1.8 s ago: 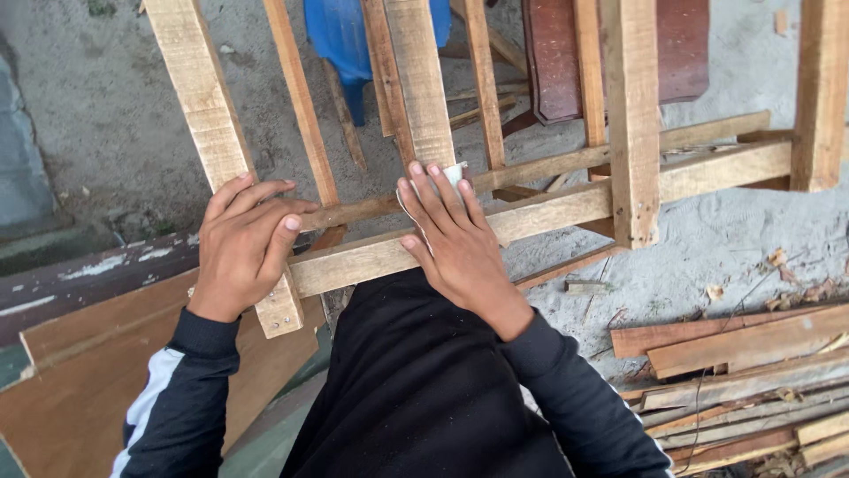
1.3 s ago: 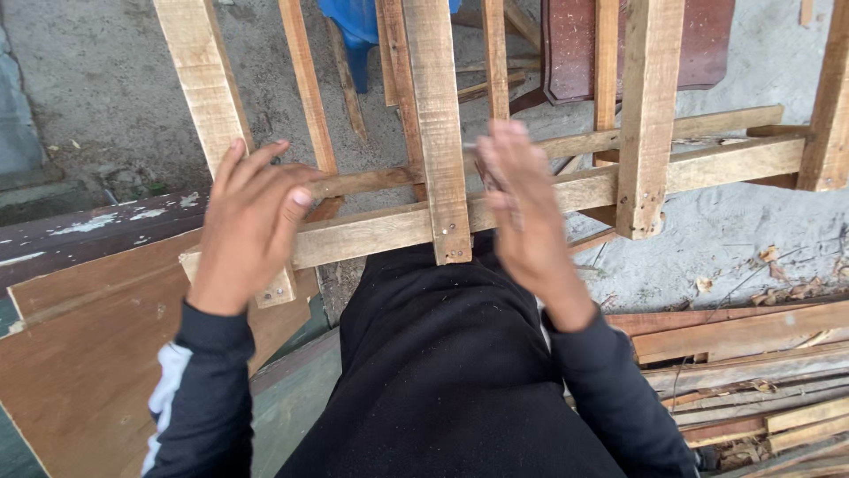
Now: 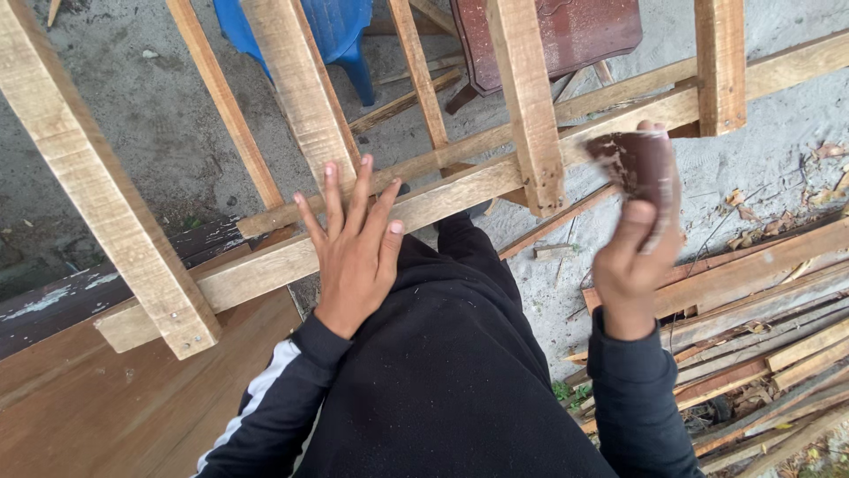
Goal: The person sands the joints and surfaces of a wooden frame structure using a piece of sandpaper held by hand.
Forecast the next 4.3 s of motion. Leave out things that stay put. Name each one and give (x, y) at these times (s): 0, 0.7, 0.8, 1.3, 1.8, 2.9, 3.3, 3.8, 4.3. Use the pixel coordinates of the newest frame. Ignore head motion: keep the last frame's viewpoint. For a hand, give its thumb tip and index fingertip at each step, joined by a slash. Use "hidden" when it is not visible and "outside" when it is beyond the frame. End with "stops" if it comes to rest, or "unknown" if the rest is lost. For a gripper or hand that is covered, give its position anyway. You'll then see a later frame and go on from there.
reddish-brown sandpaper piece: (637, 173) (585, 181) (606, 161) (645, 136) (597, 133) (629, 131) (634, 128) (630, 144) (612, 155)
left hand: (398, 219)/(403, 181) (552, 163)/(530, 112) (558, 166)/(534, 114) (557, 161)/(538, 111) (570, 159)/(591, 110) (582, 143)/(597, 107) stops
right hand: (610, 196)/(609, 144) (603, 201)/(561, 174) (625, 166)/(586, 148) (596, 177)/(593, 131) (601, 165)/(596, 122) (622, 150)/(630, 132) (622, 162)/(629, 142) (632, 153)/(655, 117) (626, 151)/(624, 140)

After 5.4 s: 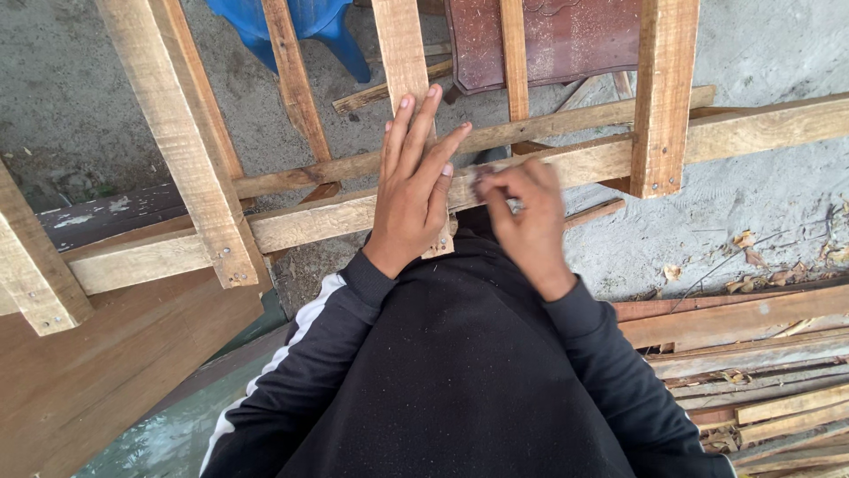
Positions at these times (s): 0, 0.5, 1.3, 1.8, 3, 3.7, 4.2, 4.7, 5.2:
reddish-brown sandpaper piece: (484, 181) (488, 177) (482, 176) (562, 153) (489, 137) (552, 137) (659, 123) (671, 114) (650, 128)
left hand: (447, 163)/(468, 127) (448, 165)/(468, 130) (449, 161)/(472, 124) (449, 158)/(469, 122) (441, 149)/(462, 113) (434, 149)/(453, 118) (459, 157)/(469, 106) (631, 117)/(608, 65) (605, 149)/(614, 106)
right hand: (484, 187)/(487, 186) (496, 183)/(498, 187) (508, 181)/(509, 182) (528, 165)/(527, 167) (480, 162)/(506, 146) (550, 173)/(539, 139) (670, 138)/(658, 116) (690, 150)/(669, 116) (664, 152)/(649, 126)

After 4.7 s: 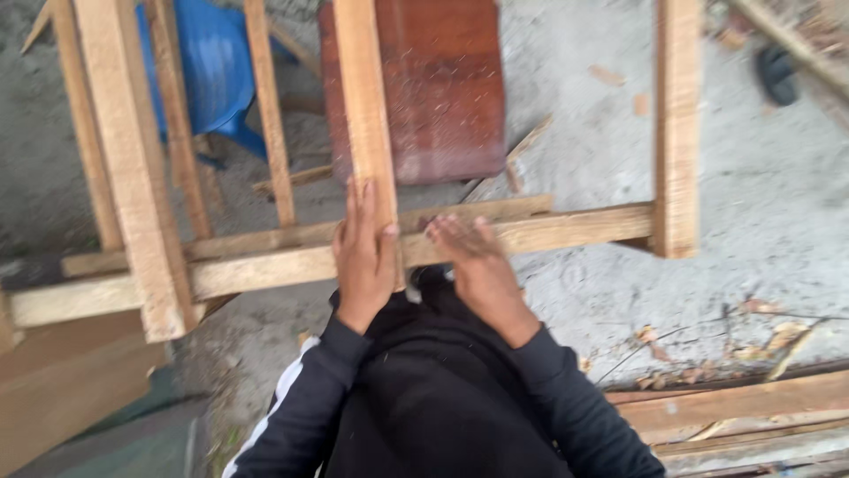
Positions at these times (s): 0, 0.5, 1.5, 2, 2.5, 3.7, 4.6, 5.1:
reddish-brown sandpaper piece: (435, 224) (439, 232) (417, 269) (456, 265) (504, 244) (499, 233) (495, 241) (477, 239)
left hand: (394, 225)/(371, 182) (385, 251)/(390, 214) (370, 258)/(365, 268) (443, 258)/(438, 238) (445, 246)/(447, 233) (444, 239)/(442, 230) (456, 243)/(445, 247) (407, 249)/(411, 243)
right hand: (455, 255)/(432, 226) (452, 254)/(437, 230) (414, 296)/(426, 273) (458, 273)/(459, 254) (485, 253)/(483, 250) (519, 245)/(511, 236) (506, 245)/(497, 241) (487, 244)/(479, 240)

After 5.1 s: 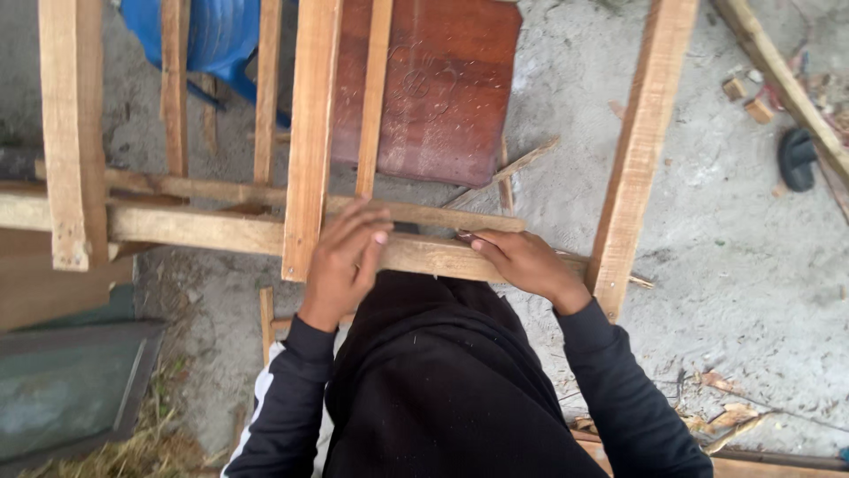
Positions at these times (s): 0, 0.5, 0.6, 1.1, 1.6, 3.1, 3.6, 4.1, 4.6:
reddish-brown sandpaper piece: (464, 236) (475, 239) (440, 231) (493, 228) (477, 228) (401, 219) (388, 213) (401, 204) (418, 202)
left hand: (384, 234)/(391, 228) (366, 207)/(379, 189) (367, 200)/(380, 183) (358, 195)/(370, 181) (359, 194)/(370, 180) (364, 198)/(373, 187) (361, 193)/(377, 178) (363, 184)/(384, 172) (374, 185)/(385, 183)
right hand: (473, 243)/(467, 238) (468, 247)/(461, 244) (444, 244)/(436, 238) (502, 237)/(502, 228) (476, 239)/(478, 227) (421, 228)/(424, 227) (407, 223)/(407, 221) (417, 207)/(416, 210) (434, 211)/(427, 209)

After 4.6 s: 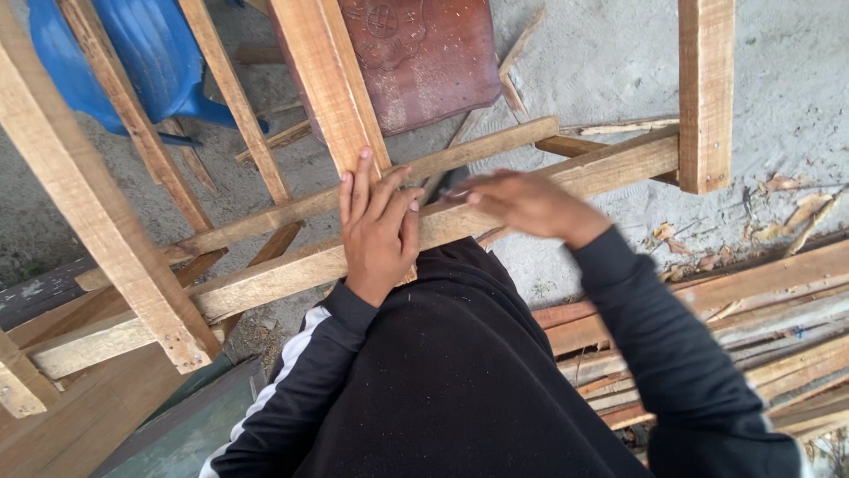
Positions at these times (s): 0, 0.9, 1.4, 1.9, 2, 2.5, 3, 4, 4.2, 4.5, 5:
reddish-brown sandpaper piece: (455, 195) (436, 201) (420, 209) (439, 197) (508, 175) (497, 178) (541, 160) (559, 143) (491, 170) (564, 140) (558, 162)
left hand: (410, 202)/(419, 193) (403, 200)/(415, 187) (398, 198)/(412, 182) (401, 199)/(413, 184) (401, 199)/(412, 185) (400, 200)/(412, 183) (397, 199)/(409, 182) (394, 193)/(407, 178) (394, 191)/(407, 178) (390, 191)/(402, 178) (377, 204)/(383, 183)
right hand: (477, 200)/(465, 197) (466, 201)/(458, 195) (439, 214)/(430, 208) (464, 200)/(452, 198) (514, 180)/(501, 181) (516, 179)/(505, 182) (559, 159)/(552, 160) (556, 148)/(553, 155) (519, 164)/(509, 166) (556, 142)/(567, 154) (552, 161)/(548, 166)

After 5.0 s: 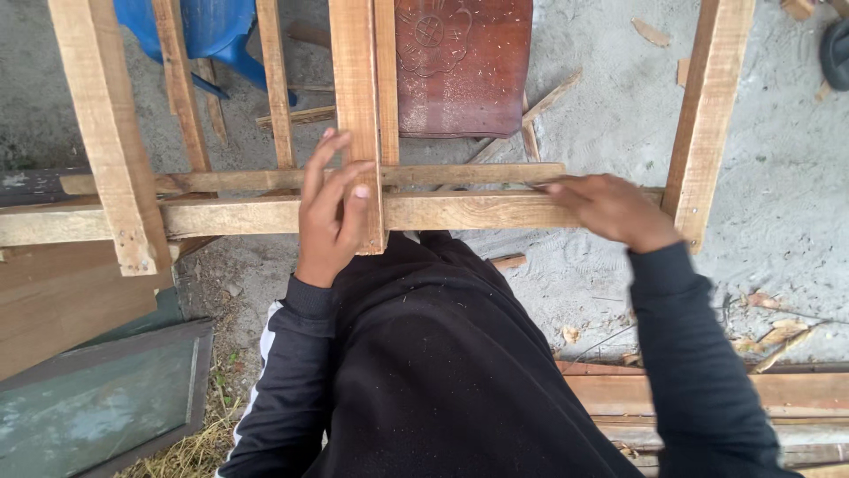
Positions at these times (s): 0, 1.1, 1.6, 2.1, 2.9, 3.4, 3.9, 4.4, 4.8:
reddish-brown sandpaper piece: (544, 187) (419, 183) (450, 141) (457, 133) (365, 146) (258, 183) (269, 186) (286, 182) hidden
left hand: (362, 186)/(371, 168) (358, 215)/(352, 167) (372, 243)/(376, 193) (402, 227)/(404, 181) (224, 120)/(216, 71) (216, 140)/(238, 106) (236, 160)/(258, 143) (241, 164)/(263, 163) (247, 162)/(267, 158)
right hand: (539, 184)/(534, 190) (439, 187)/(446, 183) (451, 173)/(445, 147) (462, 168)/(457, 134) (369, 157)/(378, 150) (271, 190)/(274, 189) (286, 193)/(291, 187) (288, 199)/(293, 181) (277, 211)/(284, 179)

